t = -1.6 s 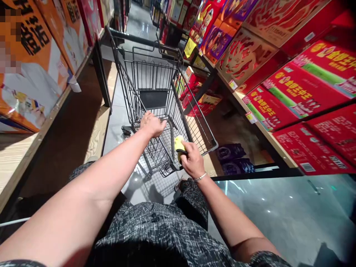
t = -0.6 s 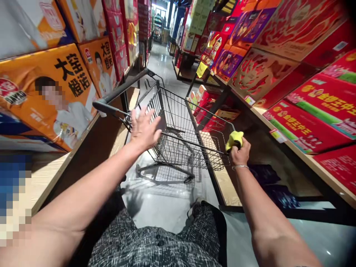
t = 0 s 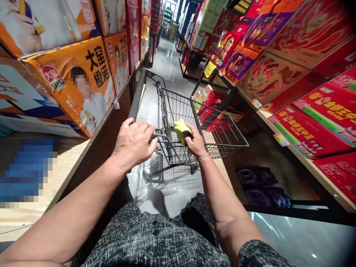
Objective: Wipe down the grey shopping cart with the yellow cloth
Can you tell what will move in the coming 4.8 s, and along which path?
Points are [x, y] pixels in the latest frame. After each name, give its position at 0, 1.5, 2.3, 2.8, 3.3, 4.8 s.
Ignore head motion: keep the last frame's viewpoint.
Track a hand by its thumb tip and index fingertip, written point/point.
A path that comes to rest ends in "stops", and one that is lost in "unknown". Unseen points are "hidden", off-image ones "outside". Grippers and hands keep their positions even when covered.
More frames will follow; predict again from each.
yellow cloth: [182, 130] [172, 144] [204, 140] [157, 133] [173, 162] [190, 132]
left hand: [157, 138]/[158, 130] [118, 116]/[146, 123] [151, 143]/[160, 125] [148, 138]/[155, 120] [150, 128]/[148, 118] [162, 139]/[164, 126]
right hand: [187, 137]/[184, 124] [173, 150]/[164, 147] [209, 149]/[203, 137] [158, 140]/[150, 136] [173, 166]/[169, 165] [194, 140]/[190, 129]

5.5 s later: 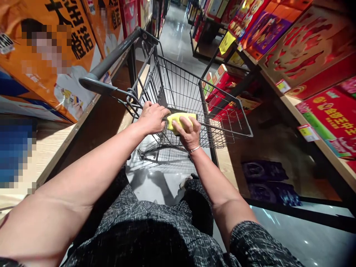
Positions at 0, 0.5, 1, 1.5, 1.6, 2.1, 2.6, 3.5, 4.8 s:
grey wire shopping cart: [181, 108] [179, 108] [178, 107] [180, 106] [180, 105] [178, 107] [181, 105] [183, 102] [189, 102]
yellow cloth: [180, 121] [178, 149] [193, 128] [182, 140] [188, 129] [226, 131] [199, 123] [216, 132] [207, 154]
left hand: [164, 121]/[169, 116] [161, 121]/[168, 118] [154, 114]/[162, 112] [152, 112]/[158, 109] [158, 116]/[165, 109] [170, 123]/[179, 115] [168, 119]/[177, 113] [183, 121]/[188, 117] [186, 118]/[187, 116]
right hand: [178, 129]/[172, 121] [180, 152]/[175, 150] [191, 134]/[186, 129] [186, 146]/[179, 140] [190, 136]/[183, 128] [229, 138]/[228, 127] [203, 133]/[199, 119] [213, 136]/[212, 130] [207, 159]/[207, 152]

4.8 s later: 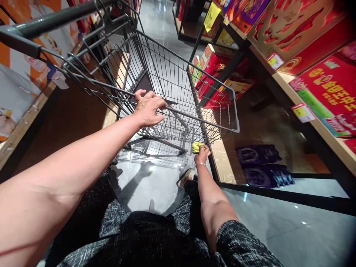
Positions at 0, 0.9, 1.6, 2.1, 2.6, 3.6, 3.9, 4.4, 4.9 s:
grey wire shopping cart: [164, 93] [160, 94] [162, 92] [170, 100] [170, 101] [164, 109] [163, 114] [164, 119] [166, 117]
yellow cloth: [197, 148] [195, 117] [220, 125] [208, 139] [178, 155] [217, 155] [183, 165] [155, 175] [168, 168]
left hand: [163, 113]/[164, 110] [159, 112]/[162, 109] [159, 111]/[167, 102] [161, 113]/[165, 96] [177, 125]/[181, 120] [160, 136]/[158, 128] [161, 154]/[164, 152] [149, 155]/[149, 151] [143, 148]/[148, 146]
right hand: [198, 154]/[197, 146] [202, 128]/[198, 114] [223, 132]/[222, 128] [213, 150]/[213, 140] [178, 163]/[171, 157] [224, 169]/[216, 150] [188, 177]/[182, 161] [159, 181]/[151, 178] [166, 173]/[157, 170]

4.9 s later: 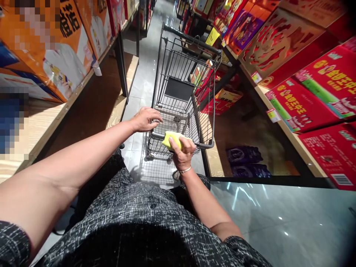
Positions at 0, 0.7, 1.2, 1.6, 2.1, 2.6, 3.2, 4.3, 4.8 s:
grey wire shopping cart: [178, 102] [178, 105] [177, 105] [178, 103] [175, 103] [173, 105] [172, 102] [170, 98] [171, 97]
yellow cloth: [175, 141] [163, 151] [164, 153] [151, 139] [187, 143] [174, 143] [158, 149] [188, 111] [152, 131]
left hand: [158, 124]/[161, 123] [159, 134]/[153, 133] [151, 129]/[141, 127] [148, 126]/[142, 125] [145, 124]/[140, 123] [161, 132]/[163, 131] [152, 126]/[152, 126] [150, 122]/[146, 123] [144, 117]/[147, 116]
right hand: [173, 146]/[167, 140] [168, 155]/[162, 151] [164, 158]/[160, 154] [158, 145]/[149, 137] [194, 151]/[187, 138] [172, 150]/[165, 145] [156, 156]/[150, 152] [193, 114]/[186, 108] [153, 138]/[147, 131]

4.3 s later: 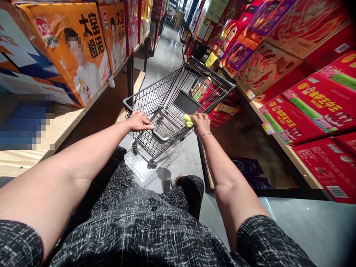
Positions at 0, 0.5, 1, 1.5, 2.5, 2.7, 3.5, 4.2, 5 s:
grey wire shopping cart: [174, 108] [175, 108] [174, 107] [173, 105] [172, 103] [171, 102] [172, 104] [179, 111] [187, 118]
yellow cloth: [189, 120] [156, 137] [154, 153] [157, 138] [174, 117] [187, 111] [185, 109] [154, 122] [179, 128]
left hand: [154, 129]/[151, 129] [150, 124]/[152, 123] [152, 124]/[152, 125] [146, 121]/[129, 102] [156, 126]/[156, 118] [155, 137]/[156, 124] [147, 131]/[148, 117] [145, 113]/[149, 116] [151, 132]/[157, 117]
right hand: [194, 124]/[187, 118] [156, 143]/[152, 137] [156, 156]/[151, 156] [160, 142]/[156, 137] [181, 120]/[175, 112] [192, 114]/[188, 108] [188, 112]/[187, 109] [152, 128]/[146, 124] [178, 134]/[173, 128]

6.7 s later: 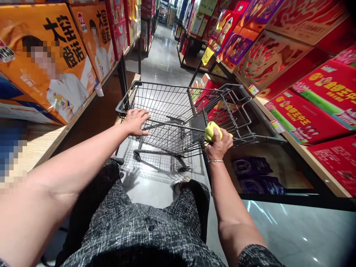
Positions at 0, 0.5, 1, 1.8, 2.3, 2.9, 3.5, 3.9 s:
grey wire shopping cart: [182, 120] [181, 120] [176, 119] [174, 122] [174, 123] [172, 123] [172, 123] [173, 126]
yellow cloth: [213, 132] [164, 141] [186, 134] [175, 149] [183, 149] [205, 137] [206, 154] [212, 150]
left hand: [150, 133]/[152, 117] [161, 136]/[167, 121] [152, 129]/[156, 117] [160, 137]/[170, 119] [160, 139]/[169, 122] [161, 140]/[168, 123] [159, 138]/[165, 124] [180, 146]/[184, 129]
right hand: [210, 141]/[212, 128] [166, 147]/[161, 144] [191, 139]/[184, 131] [179, 154]/[173, 149] [185, 156]/[180, 151] [204, 149]/[203, 133] [208, 161]/[200, 154] [212, 158]/[208, 149]

